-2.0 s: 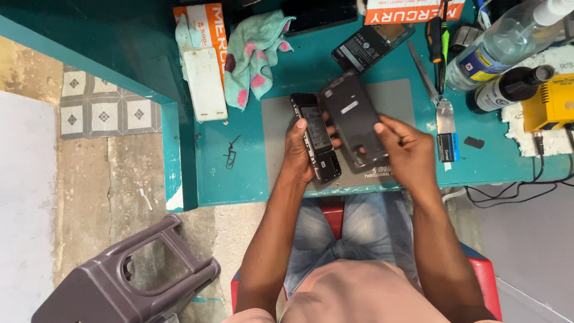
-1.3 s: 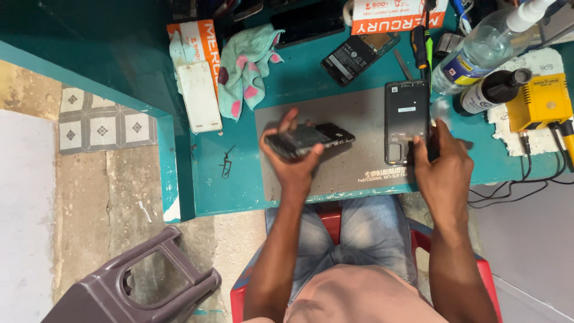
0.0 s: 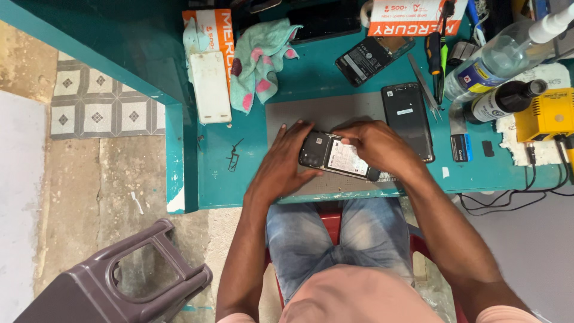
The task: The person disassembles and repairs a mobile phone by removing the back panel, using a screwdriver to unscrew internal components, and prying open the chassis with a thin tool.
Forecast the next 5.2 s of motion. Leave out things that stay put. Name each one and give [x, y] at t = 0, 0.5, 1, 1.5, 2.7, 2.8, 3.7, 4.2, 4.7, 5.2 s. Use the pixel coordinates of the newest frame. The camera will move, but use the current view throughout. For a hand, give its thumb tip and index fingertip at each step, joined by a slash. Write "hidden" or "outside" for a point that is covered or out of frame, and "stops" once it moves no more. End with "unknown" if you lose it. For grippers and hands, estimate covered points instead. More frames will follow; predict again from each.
black phone back cover: [407, 122] [405, 113] [414, 116] [411, 128] [268, 148] [267, 147] [271, 151] [271, 149] [269, 148] [265, 149]
left hand: [321, 177]/[310, 122] [323, 174]/[306, 127] [325, 175]/[304, 127] [296, 153]/[294, 145] [216, 164]/[213, 164] [218, 164]/[215, 163] [250, 155]/[250, 149] [247, 153]/[247, 149] [237, 159]/[227, 151] [229, 162]/[226, 164]
right hand: [350, 144]/[331, 132] [375, 129]/[397, 105] [399, 132]/[431, 109] [401, 148]/[435, 128] [266, 170]/[281, 149] [263, 165]/[278, 143] [286, 182]/[291, 158] [285, 196]/[292, 169] [287, 190]/[289, 179] [287, 191]/[288, 179]

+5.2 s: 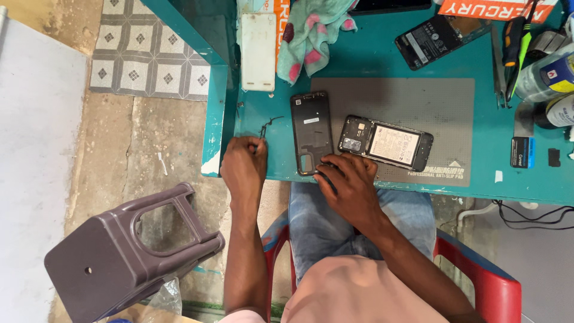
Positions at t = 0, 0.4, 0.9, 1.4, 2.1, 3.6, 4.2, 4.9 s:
black and orange screwdriver: [512, 45] [512, 45] [512, 45] [512, 45] [512, 45] hidden hidden [472, 132]
small black SIM tray with ejector wire: [265, 130] [265, 138] [273, 142] [281, 146] hidden hidden hidden hidden
left hand: [261, 141]/[257, 142] [258, 142]/[255, 143] [281, 131]/[280, 120] [275, 146]/[275, 142] [240, 143]/[242, 129] [357, 162]/[345, 114] [359, 156]/[347, 117] [362, 166]/[351, 130]
right hand: [317, 180]/[320, 168] [317, 180]/[320, 168] [317, 180]/[321, 168] [319, 179]/[321, 168] [343, 179]/[345, 165] [501, 24]/[514, 13] [497, 28]/[526, 1] [470, 143]/[514, 113]

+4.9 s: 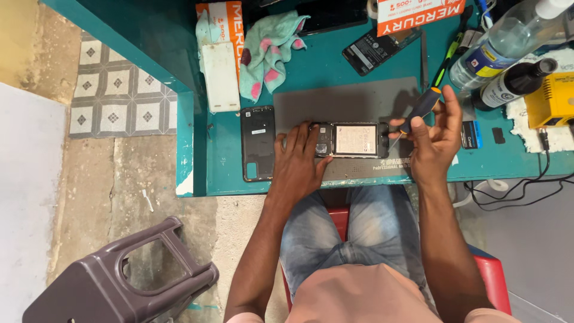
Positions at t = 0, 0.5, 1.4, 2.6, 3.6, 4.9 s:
black and orange screwdriver: [419, 111] [427, 113] [348, 86] [348, 95] [349, 95] [339, 104]
left hand: [331, 158]/[315, 126] [334, 159]/[312, 131] [334, 159]/[301, 120] stops
right hand: [416, 119]/[447, 88] [420, 111]/[454, 94] [337, 101]/[355, 65] [337, 104]/[351, 69] [337, 105]/[351, 69] [333, 114]/[340, 78]

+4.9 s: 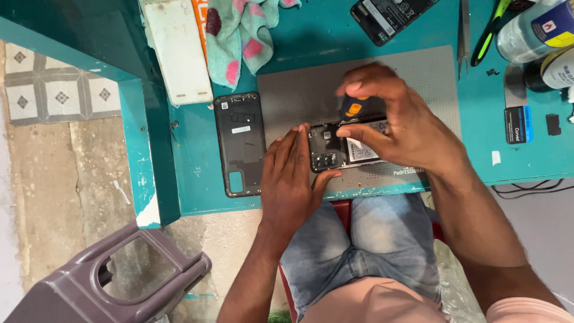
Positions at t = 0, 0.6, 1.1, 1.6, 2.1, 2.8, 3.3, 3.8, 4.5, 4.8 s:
black and orange screwdriver: [352, 108] [352, 101] [358, 91] [357, 94] [359, 88] [362, 88] [358, 92] [364, 87] stops
right hand: [344, 128]/[359, 87] [343, 121]/[347, 78] [358, 115]/[365, 70] [346, 128]/[369, 73] [342, 117]/[367, 62] [347, 116]/[373, 62] [351, 125]/[368, 66] [344, 123]/[375, 64] [342, 122]/[368, 66] [350, 123]/[375, 67]

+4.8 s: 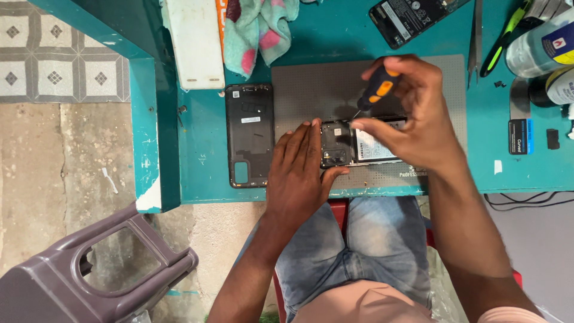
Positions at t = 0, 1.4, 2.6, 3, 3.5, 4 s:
black and orange screwdriver: [378, 88] [427, 108] [400, 154] [382, 160] [370, 150] [372, 170]
left hand: [349, 173]/[314, 123] [351, 172]/[317, 123] [348, 170]/[325, 131] [346, 171]/[325, 132] [340, 166]/[325, 133] [342, 168]/[326, 134]
right hand: [360, 121]/[393, 66] [400, 129]/[481, 94] [370, 171]/[433, 144] [367, 173]/[394, 150] [357, 169]/[377, 142] [382, 166]/[374, 165]

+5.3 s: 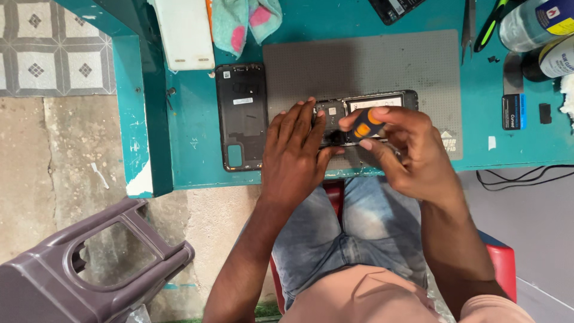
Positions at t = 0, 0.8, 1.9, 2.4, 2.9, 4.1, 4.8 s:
black and orange screwdriver: [363, 126] [372, 120] [377, 127] [367, 119] [374, 123] [375, 120] [382, 123]
left hand: [337, 148]/[320, 113] [342, 150]/[319, 113] [342, 150]/[320, 112] [395, 237]/[392, 229] [387, 263]/[402, 248] [320, 158]/[304, 136] [318, 158]/[313, 139]
right hand: [364, 148]/[380, 112] [364, 147]/[391, 106] [366, 151]/[393, 118] [352, 146]/[380, 109] [361, 148]/[397, 115] [359, 150]/[392, 108] [366, 146]/[406, 105]

